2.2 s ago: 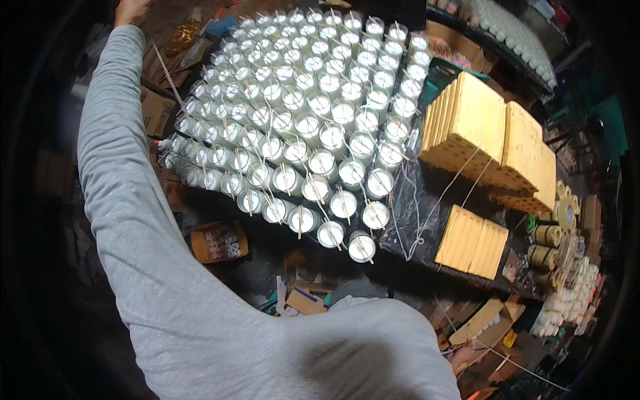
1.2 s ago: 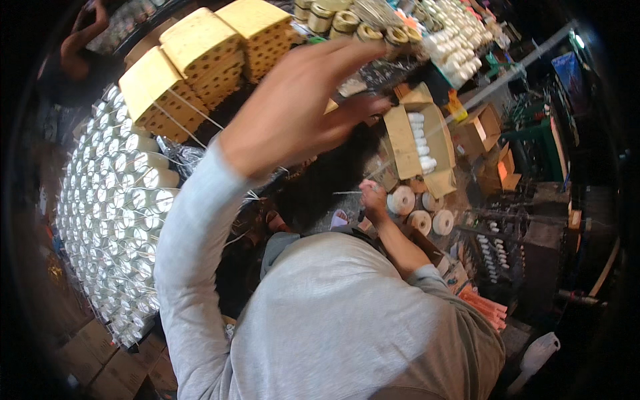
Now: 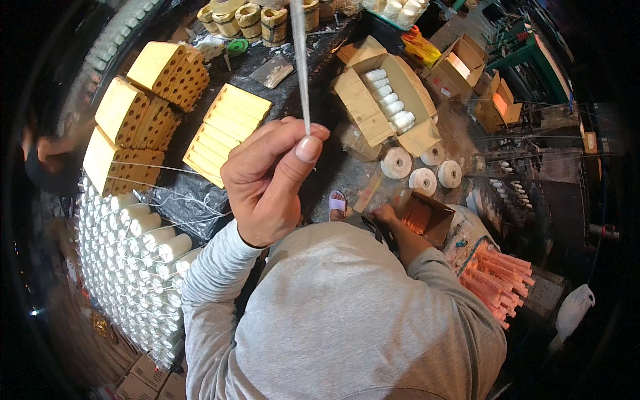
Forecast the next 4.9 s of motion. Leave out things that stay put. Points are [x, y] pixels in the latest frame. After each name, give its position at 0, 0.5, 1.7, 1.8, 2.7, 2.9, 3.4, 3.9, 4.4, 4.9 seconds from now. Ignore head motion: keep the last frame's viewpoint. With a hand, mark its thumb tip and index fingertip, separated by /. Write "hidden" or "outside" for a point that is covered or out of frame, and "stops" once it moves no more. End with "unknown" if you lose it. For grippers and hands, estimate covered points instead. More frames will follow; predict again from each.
small metal knife: [356, 183] [368, 193] [292, 166] [310, 161] [460, 132] outside [365, 106] hidden hidden hidden
long white wick string: [302, 70] [277, 71] [304, 56] [344, 51] [330, 43] [330, 72] [361, 0] [416, 46] [422, 48] [467, 31]
short length of white wick: hidden hidden hidden hidden hidden hidden [206, 265] [110, 369] [161, 284] hidden
left hand: [310, 142]/[317, 126] [290, 152]/[297, 140] [278, 183]/[272, 148] [295, 194]/[314, 167] [317, 159]/[330, 152] [328, 171]/[340, 159] [141, 354]/[113, 363] unknown
right hand: [370, 212]/[376, 213] [359, 190]/[359, 184] [282, 174]/[316, 190] [301, 190]/[336, 207] [430, 145]/[417, 135] outside [339, 104]/[340, 116] [338, 165]/[344, 170] [356, 174]/[359, 178] [343, 193]/[343, 190]

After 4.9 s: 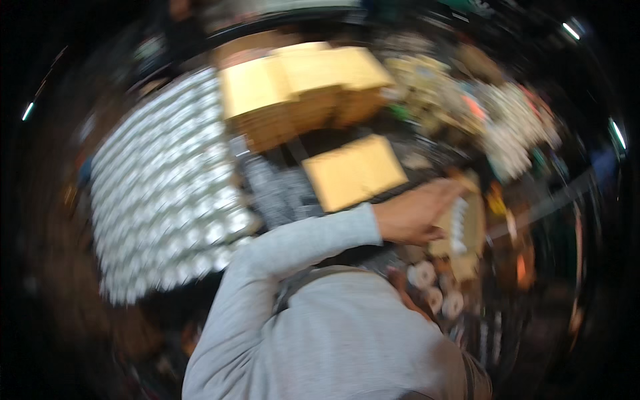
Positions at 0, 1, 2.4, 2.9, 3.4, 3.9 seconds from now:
small metal knife: hidden hidden [458, 241] [445, 234] [473, 270] [484, 293]
long white wick string: [540, 208] [534, 262] [493, 203] [483, 189] [523, 217] [515, 215]
left hand: [444, 233]/[462, 187] [553, 234]/[555, 222] [470, 237]/[475, 228] [433, 247]/[435, 246] [457, 267]/[486, 257] [484, 271]/[484, 270]
right hand: [386, 275]/[387, 272] [401, 298]/[401, 299] [459, 252]/[454, 249] [450, 242]/[448, 248] [473, 274]/[459, 294] [494, 293]/[473, 307]

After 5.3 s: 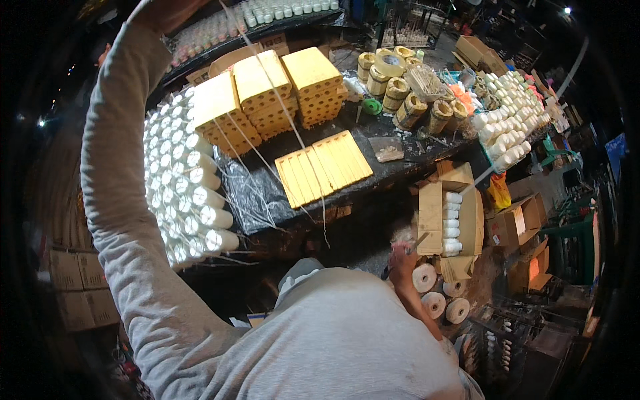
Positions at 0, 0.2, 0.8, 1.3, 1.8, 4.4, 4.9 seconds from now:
long white wick string: [490, 172] [527, 216] [506, 325] [543, 266] [352, 98] hidden [483, 175]
short length of white wick: [285, 110] [299, 88] [273, 121] stops
left hand: outside outside [235, 27]/[234, 20] [514, 248]/[547, 205] [433, 219]/[432, 228] unknown
right hand: [397, 241]/[396, 245] [389, 265]/[388, 265] [375, 302]/[375, 305] [365, 290]/[367, 294] [372, 297]/[375, 304] [402, 314]/[407, 314] [376, 305]/[379, 307]

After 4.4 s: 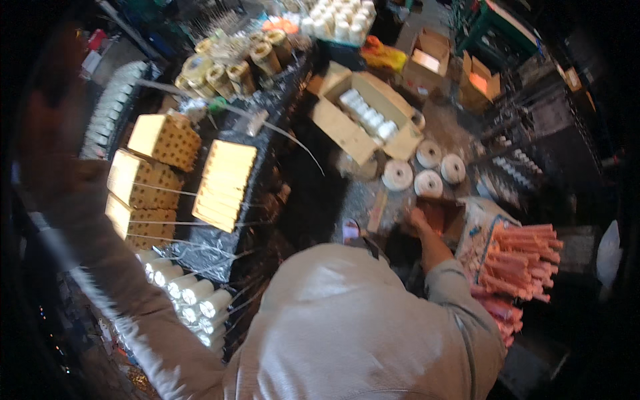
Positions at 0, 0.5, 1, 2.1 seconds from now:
long white wick string: hidden [294, 61] [269, 64] [207, 112]
right hand: [403, 217]/[408, 213] [375, 232]/[380, 231] [383, 235]/[389, 233] [372, 236]/[380, 238]

